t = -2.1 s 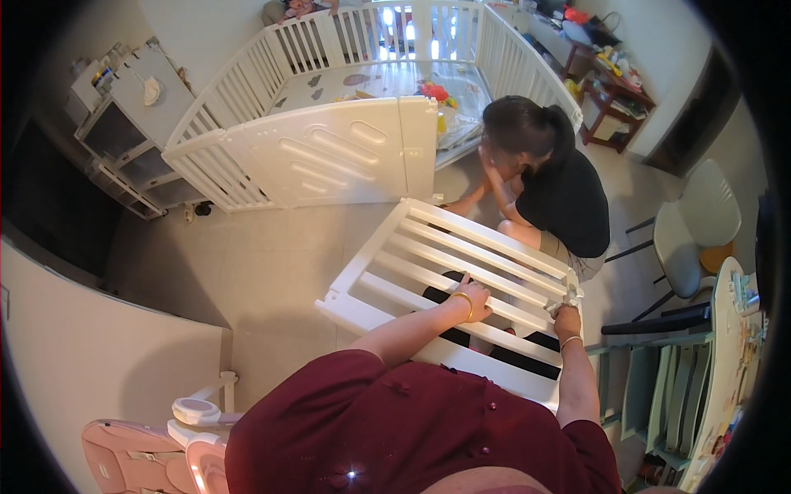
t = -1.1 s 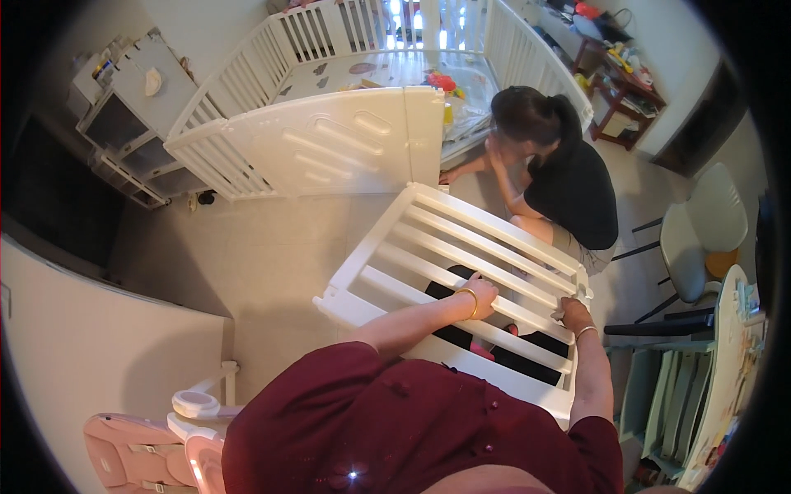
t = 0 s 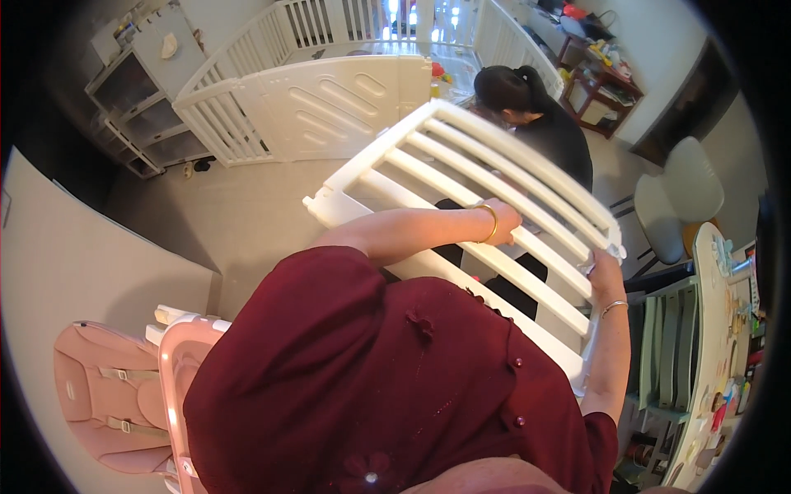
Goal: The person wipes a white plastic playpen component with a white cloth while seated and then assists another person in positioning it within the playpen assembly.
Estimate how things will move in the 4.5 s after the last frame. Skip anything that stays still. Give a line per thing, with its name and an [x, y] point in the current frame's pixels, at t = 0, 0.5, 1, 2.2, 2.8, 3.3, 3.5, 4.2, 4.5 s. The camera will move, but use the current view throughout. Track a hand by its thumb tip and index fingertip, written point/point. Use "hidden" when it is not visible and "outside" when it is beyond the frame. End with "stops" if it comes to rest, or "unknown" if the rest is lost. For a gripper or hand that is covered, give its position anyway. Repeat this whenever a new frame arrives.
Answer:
white slatted playpen panel: [476, 222] [572, 178] [520, 179] [512, 168] [511, 164] [504, 173] [498, 174] [501, 184] [514, 189]
white cloth: [591, 261] [649, 289] [621, 286] [626, 277] [595, 230] [405, 118] [389, 95] [576, 209] [623, 265]
left hand: [509, 243]/[507, 227] [575, 216]/[576, 210] [523, 228]/[522, 223] [520, 230]/[519, 223] [518, 230]/[518, 225] [531, 234]/[534, 219] [527, 236]/[533, 222] [502, 229]/[512, 217] [498, 228]/[508, 218]
right hand: [593, 263]/[592, 255] [656, 298]/[670, 275] [632, 291]/[632, 259] [636, 290]/[637, 264] [585, 242]/[595, 237] [424, 137]/[428, 123] [384, 118]/[390, 107] [575, 236]/[590, 225] [626, 286]/[636, 263]

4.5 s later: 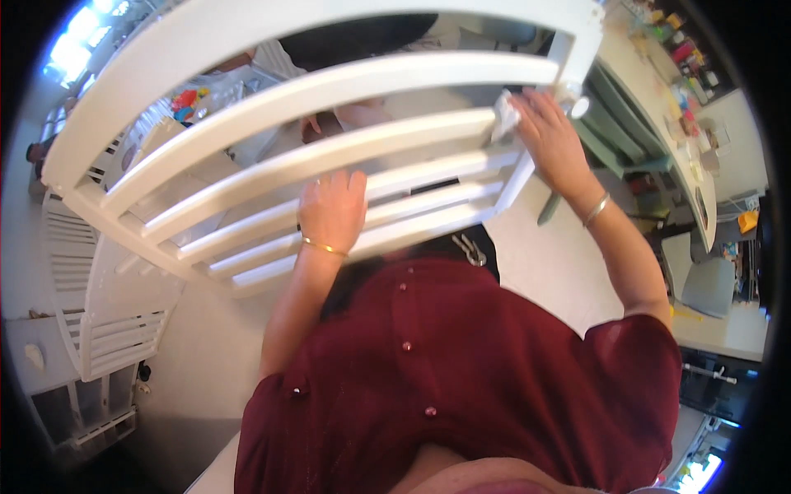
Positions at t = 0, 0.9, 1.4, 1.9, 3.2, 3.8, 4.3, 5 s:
white slatted playpen panel: [334, 154] [315, 163] [312, 163] [328, 161] [312, 165] [315, 164] [318, 158] [341, 145]
white cloth: [504, 116] [525, 59] [523, 69] [536, 63] [117, 198] [224, 149] [490, 72] [508, 96]
left hand: [357, 200]/[355, 186] [364, 196]/[362, 194] [366, 193]/[363, 186] [371, 192]/[366, 189] [381, 200]/[375, 167] [377, 195]/[372, 179] [375, 197]/[370, 190] [397, 181]/[392, 175]
right hand: [525, 131]/[516, 104] [549, 56]/[546, 45] [558, 93]/[530, 58] [555, 82]/[520, 46] [129, 236]/[111, 218] [273, 150]/[221, 129] [516, 86]/[503, 56] [520, 100]/[491, 62]

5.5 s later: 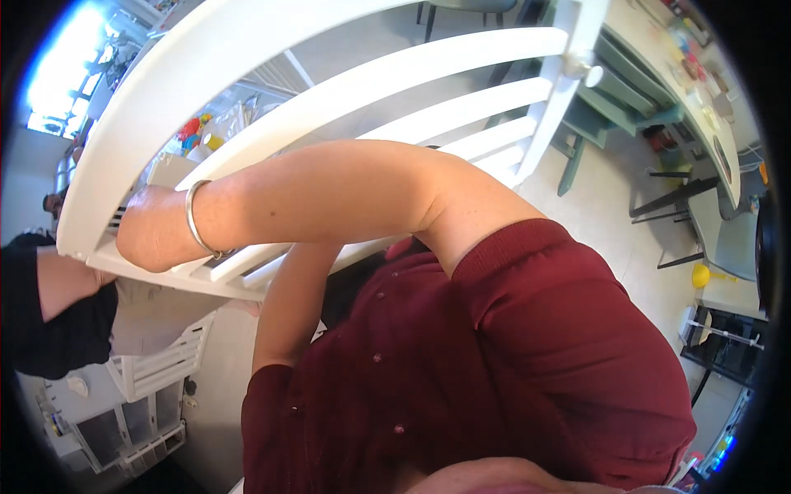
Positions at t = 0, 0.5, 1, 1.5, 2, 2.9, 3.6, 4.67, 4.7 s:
white slatted playpen panel: [340, 130] [343, 140] [347, 133] [336, 142] [350, 122] [349, 144] [337, 128] [334, 139] [333, 142]
white cloth: [136, 198] [444, 31] [507, 41] outside outside [124, 131] outside [252, 7] outside
left hand: [392, 200]/[387, 170] [399, 187]/[386, 172] [406, 189]/[390, 174] [423, 185]/[413, 166] [438, 180]/[433, 160] [432, 188]/[429, 167] [423, 188]/[416, 168] [412, 185]/[400, 167] [410, 188]/[398, 170]
right hand: [149, 250]/[152, 246] [467, 53]/[432, 21] [522, 87]/[505, 59] outside outside [112, 136]/[102, 103] outside [320, 11]/[246, 11] [349, 3]/outside

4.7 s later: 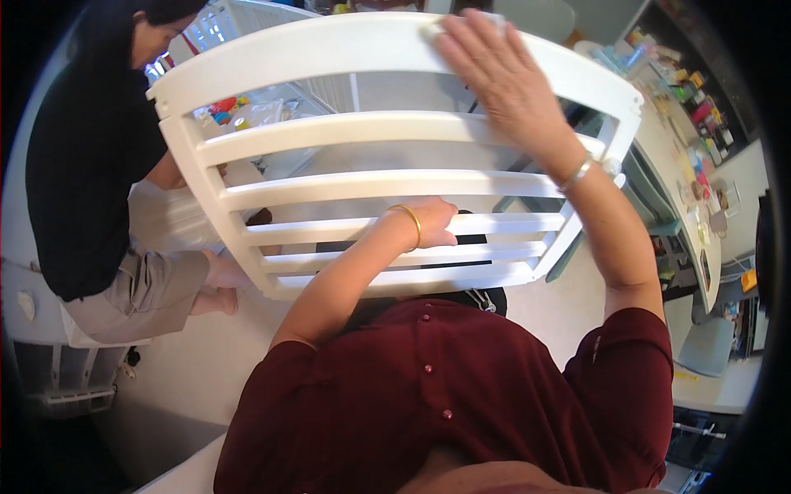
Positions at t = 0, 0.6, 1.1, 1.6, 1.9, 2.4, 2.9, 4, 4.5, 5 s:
white slatted playpen panel: [395, 175] [399, 179] [396, 181] [402, 182] [399, 171] [384, 171] [356, 171] [352, 177] [342, 190] [325, 216]
white cloth: [442, 30] [451, 35] [509, 46] [629, 119] [632, 103] hidden hidden [532, 39] [421, 31] [182, 63]
left hand: [451, 240]/[442, 221] [447, 243]/[437, 221] [449, 246]/[438, 223] [459, 247]/[450, 234] [462, 247]/[453, 235] [467, 244]/[460, 231] [469, 242]/[470, 215] [475, 78]/outside [426, 57]/[385, 32] [193, 87]/[202, 66]
right hand: [487, 69]/[439, 31] [428, 103]/[445, 35] [517, 93]/[504, 41] [620, 134]/[638, 110] [616, 121]/[630, 92] [440, 16]/[448, 0] [395, 71]/[384, 46] outside outside outside/[408, 4]

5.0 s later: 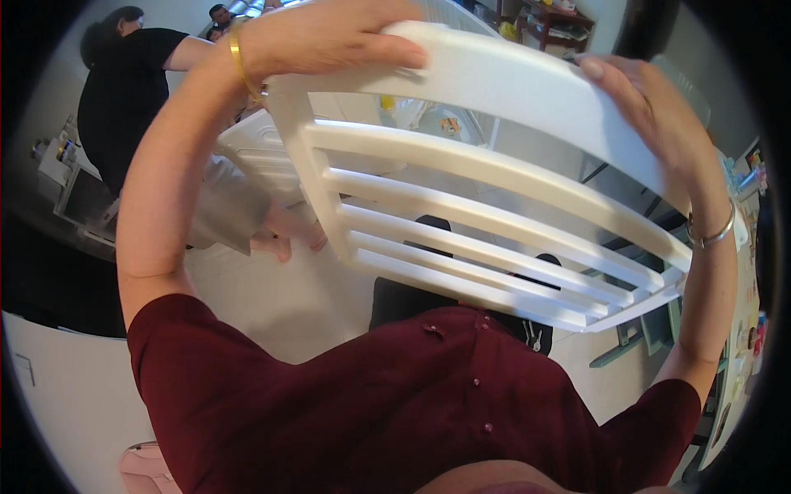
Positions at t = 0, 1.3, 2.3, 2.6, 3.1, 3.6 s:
white slatted playpen panel: [476, 204] [488, 197] [493, 202] [492, 192] [492, 199] [497, 191]
white cloth: [414, 37] [315, 117] [353, 166] [363, 136] [363, 170] [362, 141]
left hand: [425, 63]/[422, 46] [332, 135]/[326, 126] [367, 173]/[361, 170] [374, 144]/[350, 121] [379, 178]/[345, 154] [375, 147]/[345, 125]
right hand: [584, 75]/[583, 75] [615, 87]/[630, 93] [643, 103]/[652, 78] [658, 97]/[660, 72] [648, 101]/[645, 65] [642, 94]/[647, 85]

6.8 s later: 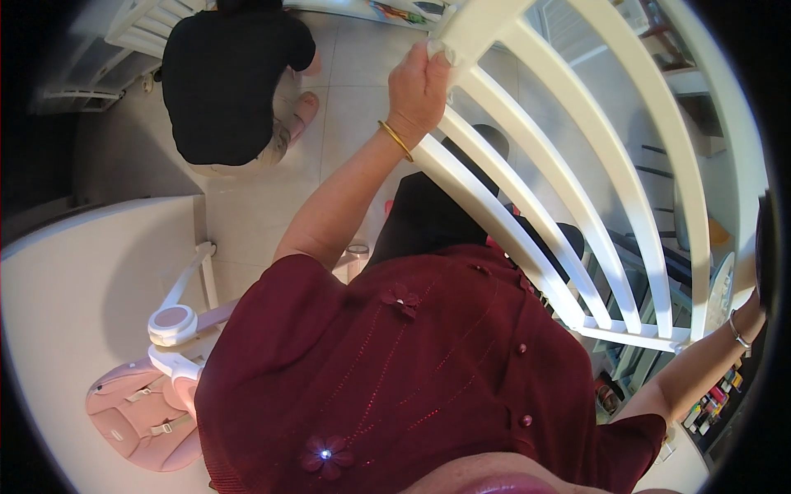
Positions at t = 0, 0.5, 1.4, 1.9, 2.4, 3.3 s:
white slatted playpen panel: [593, 173] [597, 177] [644, 188] [644, 183] [634, 204] [648, 224]
white cloth: [440, 52] [426, 44] outside outside outside outside
left hand: [447, 57]/[443, 53] [438, 53]/[435, 42] outside outside outside outside

